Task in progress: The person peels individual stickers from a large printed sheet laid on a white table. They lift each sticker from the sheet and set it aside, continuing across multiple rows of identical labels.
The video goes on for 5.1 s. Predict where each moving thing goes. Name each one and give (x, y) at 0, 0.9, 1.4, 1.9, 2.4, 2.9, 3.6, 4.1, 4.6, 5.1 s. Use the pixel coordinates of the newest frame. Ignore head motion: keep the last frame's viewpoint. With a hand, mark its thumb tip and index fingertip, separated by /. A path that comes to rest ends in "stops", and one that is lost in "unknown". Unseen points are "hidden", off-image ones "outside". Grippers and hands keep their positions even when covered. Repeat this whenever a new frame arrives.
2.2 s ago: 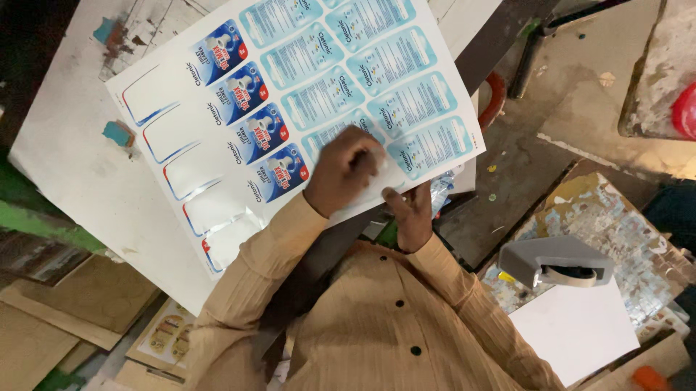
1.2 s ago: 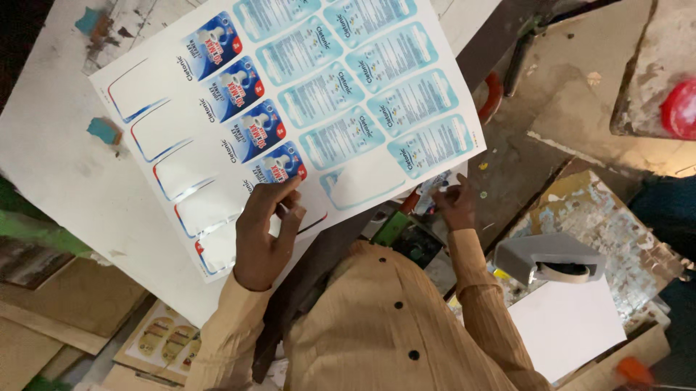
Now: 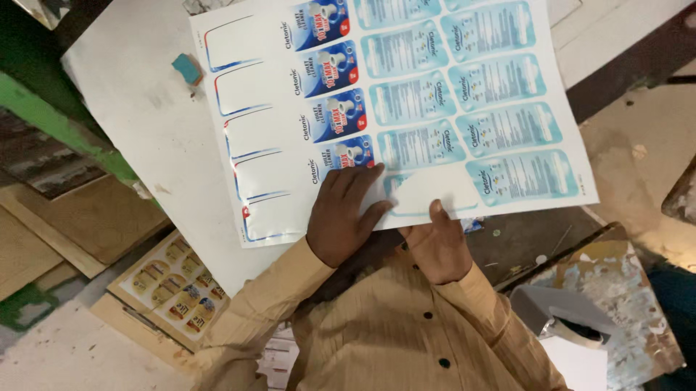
light blue label sticker: (522, 177) (519, 190) (520, 191) (514, 193) (518, 196) (513, 198) (511, 195) (513, 190) (503, 185) (504, 185)
small pale blue sticker scrap: hidden hidden hidden hidden hidden hidden hidden (384, 189) (386, 188) (408, 191)
left hand: (388, 204)/(378, 165) (382, 198)/(378, 177) (375, 200)/(380, 181) (397, 196)/(399, 172) (400, 203)/(404, 179) (411, 198)/(407, 178) (409, 198)/(406, 182) (379, 196)/(378, 184) (379, 196)/(381, 185) (378, 199)/(381, 176)
right hand: (436, 206)/(422, 183) (412, 207)/(406, 180) (416, 212)/(409, 185) (415, 214)/(413, 183) (427, 213)/(405, 191) (427, 212)/(400, 205) (432, 204)/(404, 189) (432, 213)/(414, 196) (394, 204)/(401, 183) (406, 190)/(408, 186)

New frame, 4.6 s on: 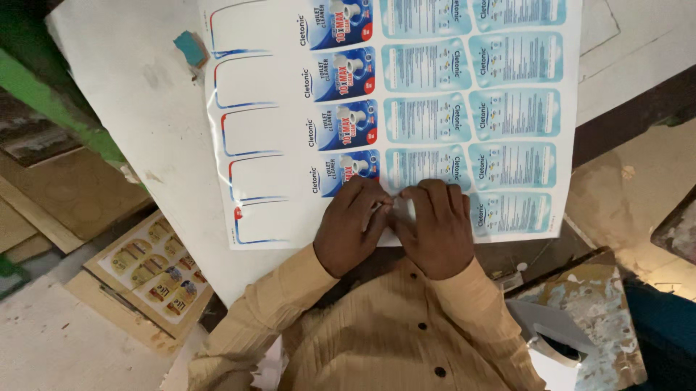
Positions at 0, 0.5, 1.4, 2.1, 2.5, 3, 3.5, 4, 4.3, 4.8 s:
large printed sticker sheet: (381, 122) (384, 121) (382, 123) (381, 125) (381, 125) (386, 126) (401, 130) (403, 131) (400, 130) (393, 124)
light blue label sticker: (511, 213) (513, 212) (513, 209) (501, 215) (501, 215) (506, 220) (512, 223) (517, 246) (510, 250) (505, 239)
small pale blue sticker scrap: (391, 202) (413, 206) (434, 216) hidden hidden hidden hidden hidden hidden hidden
left hand: (384, 209)/(387, 199) (382, 211)/(388, 190) (380, 236)/(394, 220) (351, 215)/(354, 200) (400, 224)/(412, 207) (473, 251)/(497, 238) (540, 268)/(551, 251) (533, 252)/(578, 251) (541, 251)/(560, 249) (523, 234)/(544, 236)
right hand: (397, 218)/(407, 197) (411, 205)/(414, 201) (418, 205)/(427, 207) (480, 210)/(481, 204) (523, 230)/(527, 210) (553, 240)/(544, 240) (532, 261)/(523, 250) (552, 262)/(534, 230) (543, 260)/(526, 240) (546, 252)/(528, 226)

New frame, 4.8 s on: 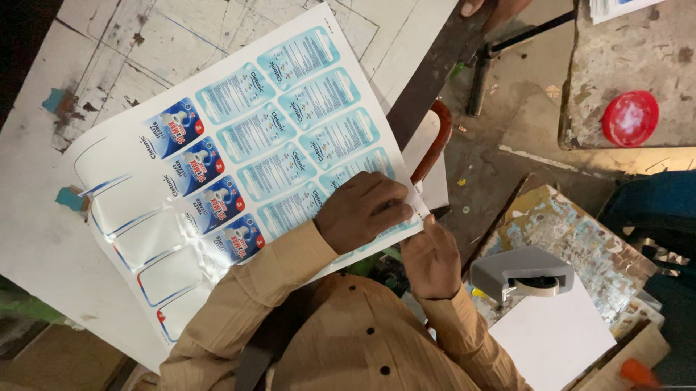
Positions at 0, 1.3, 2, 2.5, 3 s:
large printed sticker sheet: (239, 187) (257, 183) (260, 185) (258, 192) (258, 191)
light blue label sticker: (400, 225) (402, 196) (405, 206) (404, 210) (480, 202)
left hand: (396, 217)/(406, 211) (314, 213)/(318, 203) (362, 221)/(364, 193) (366, 250)/(381, 230) (367, 243)/(371, 225)
right hand: (434, 219)/(411, 204) (447, 175)/(438, 194) (398, 206)/(404, 200) (405, 204)/(407, 198) (462, 203)/(459, 196)

